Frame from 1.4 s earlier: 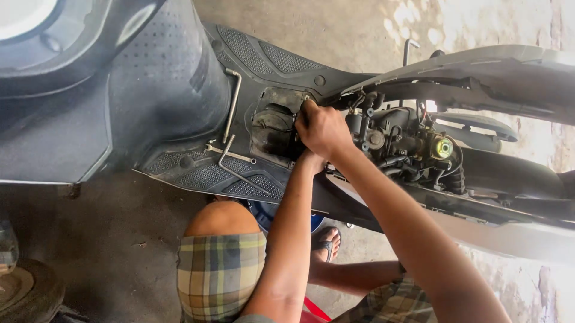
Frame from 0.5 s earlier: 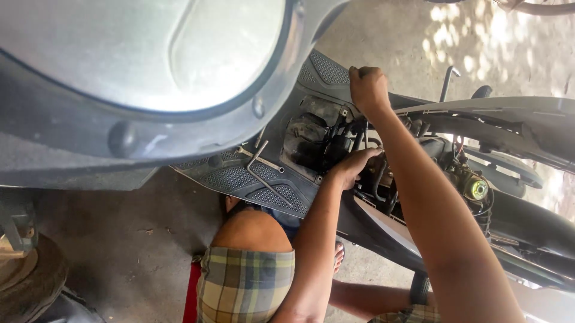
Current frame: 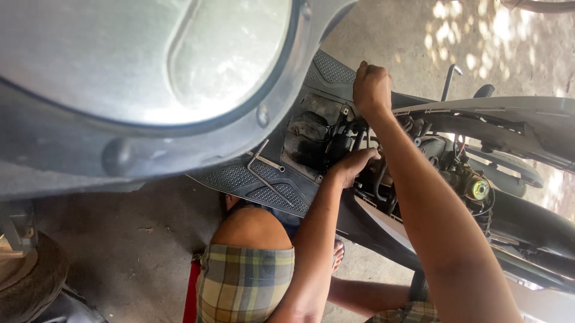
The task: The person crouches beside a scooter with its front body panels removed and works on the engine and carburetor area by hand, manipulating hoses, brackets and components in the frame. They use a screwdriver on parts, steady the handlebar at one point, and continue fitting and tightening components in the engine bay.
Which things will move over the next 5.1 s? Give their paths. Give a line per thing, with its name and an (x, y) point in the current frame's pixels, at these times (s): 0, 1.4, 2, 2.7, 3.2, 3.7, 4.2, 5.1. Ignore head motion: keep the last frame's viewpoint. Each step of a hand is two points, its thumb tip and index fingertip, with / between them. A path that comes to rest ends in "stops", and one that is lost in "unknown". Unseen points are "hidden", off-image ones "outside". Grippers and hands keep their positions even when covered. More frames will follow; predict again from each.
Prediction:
large combination wrench: (359, 136) (353, 138) (372, 116) (311, 150) (306, 138) stops
left hand: (379, 156)/(378, 158) (381, 151)/(378, 165) (368, 132)/(363, 129) (354, 148)/(346, 131) (370, 133)/(374, 135) (361, 140)/(361, 146) (360, 141)/(364, 149) (376, 164)/(374, 157)
right hand: (363, 61)/(360, 79) (356, 73)/(355, 86) (434, 9)/(421, 49) (370, 123)/(374, 116) (506, 191)/(506, 185) (466, 179)/(464, 181) (422, 208)/(426, 203) (410, 161)/(408, 140)

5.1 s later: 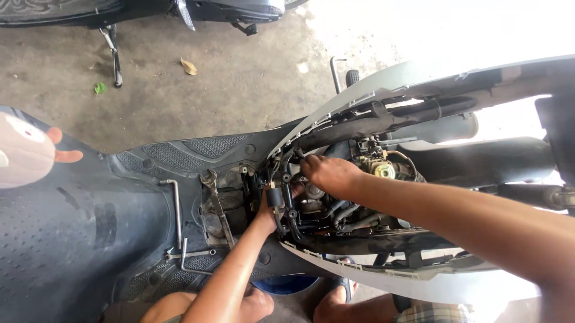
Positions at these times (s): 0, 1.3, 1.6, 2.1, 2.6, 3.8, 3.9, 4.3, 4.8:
left hand: (302, 192)/(299, 184) (282, 180)/(283, 184) (274, 175)/(282, 178) (282, 177)/(284, 178) (287, 172)/(283, 173) (289, 176)/(292, 177) (290, 176)/(292, 177) (276, 173)/(280, 172) (283, 203)/(282, 187)
right hand: (324, 176)/(307, 159) (305, 164)/(306, 152) (304, 162)/(307, 155) (320, 168)/(311, 167) (312, 167)/(309, 160) (308, 167)/(311, 162) (308, 166)/(309, 160) (325, 171)/(324, 169) outside

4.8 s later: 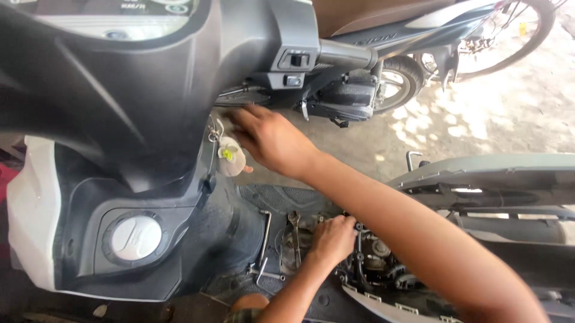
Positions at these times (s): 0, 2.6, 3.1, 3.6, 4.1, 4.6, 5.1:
thick L-shaped socket wrench: (410, 163) (410, 163) (410, 163) (410, 163) (410, 163) (410, 163) (397, 154)
left hand: (351, 225)/(351, 215) (350, 216)/(352, 204) (349, 214)/(351, 202) (342, 215)/(342, 204) (365, 205)/(367, 195) (355, 181)/(354, 184) (366, 189)/(365, 191)

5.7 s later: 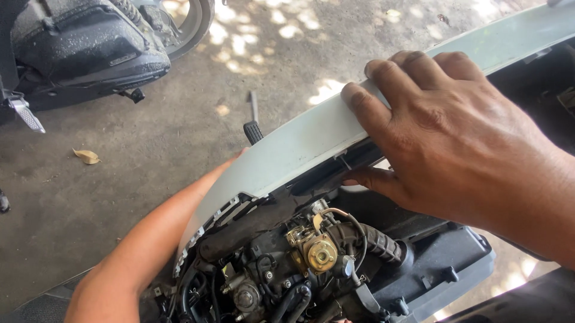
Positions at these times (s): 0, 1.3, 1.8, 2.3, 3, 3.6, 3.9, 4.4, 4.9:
thick L-shaped socket wrench: (254, 112) (291, 109) (190, 137) outside outside outside outside stops
left hand: (259, 183)/(259, 182) (270, 150)/(267, 147) (211, 171)/(203, 164) outside outside outside outside outside outside
right hand: (356, 181)/(358, 84) (352, 175)/(344, 80) (347, 179)/(335, 99) (352, 138)/(337, 89) (347, 179)/(348, 110) unknown

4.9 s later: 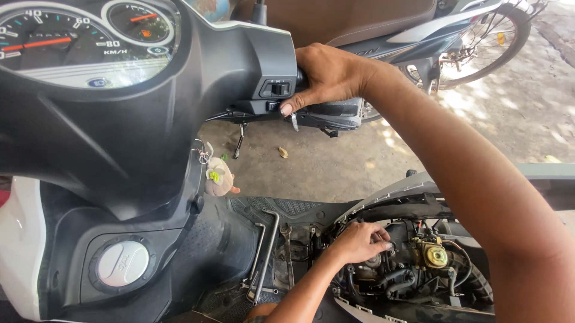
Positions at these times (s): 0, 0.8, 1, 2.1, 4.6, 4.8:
left hand: (388, 248)/(385, 242) (370, 244)/(367, 235) (369, 243)/(366, 234) (364, 243)/(361, 235) (364, 240)/(363, 230) (363, 240)/(363, 230)
right hand: (285, 120)/(284, 80) (290, 104)/(290, 59) (287, 103)/(296, 57) (283, 107)/(282, 42) unknown

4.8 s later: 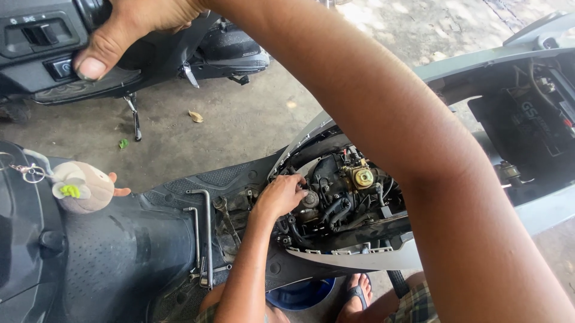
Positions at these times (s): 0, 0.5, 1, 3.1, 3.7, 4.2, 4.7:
left hand: (305, 193)/(303, 182) (303, 192)/(302, 182) (308, 192)/(306, 183) (298, 182)/(296, 171) (296, 180)/(294, 168) (293, 175)/(290, 167) (292, 169)/(291, 165)

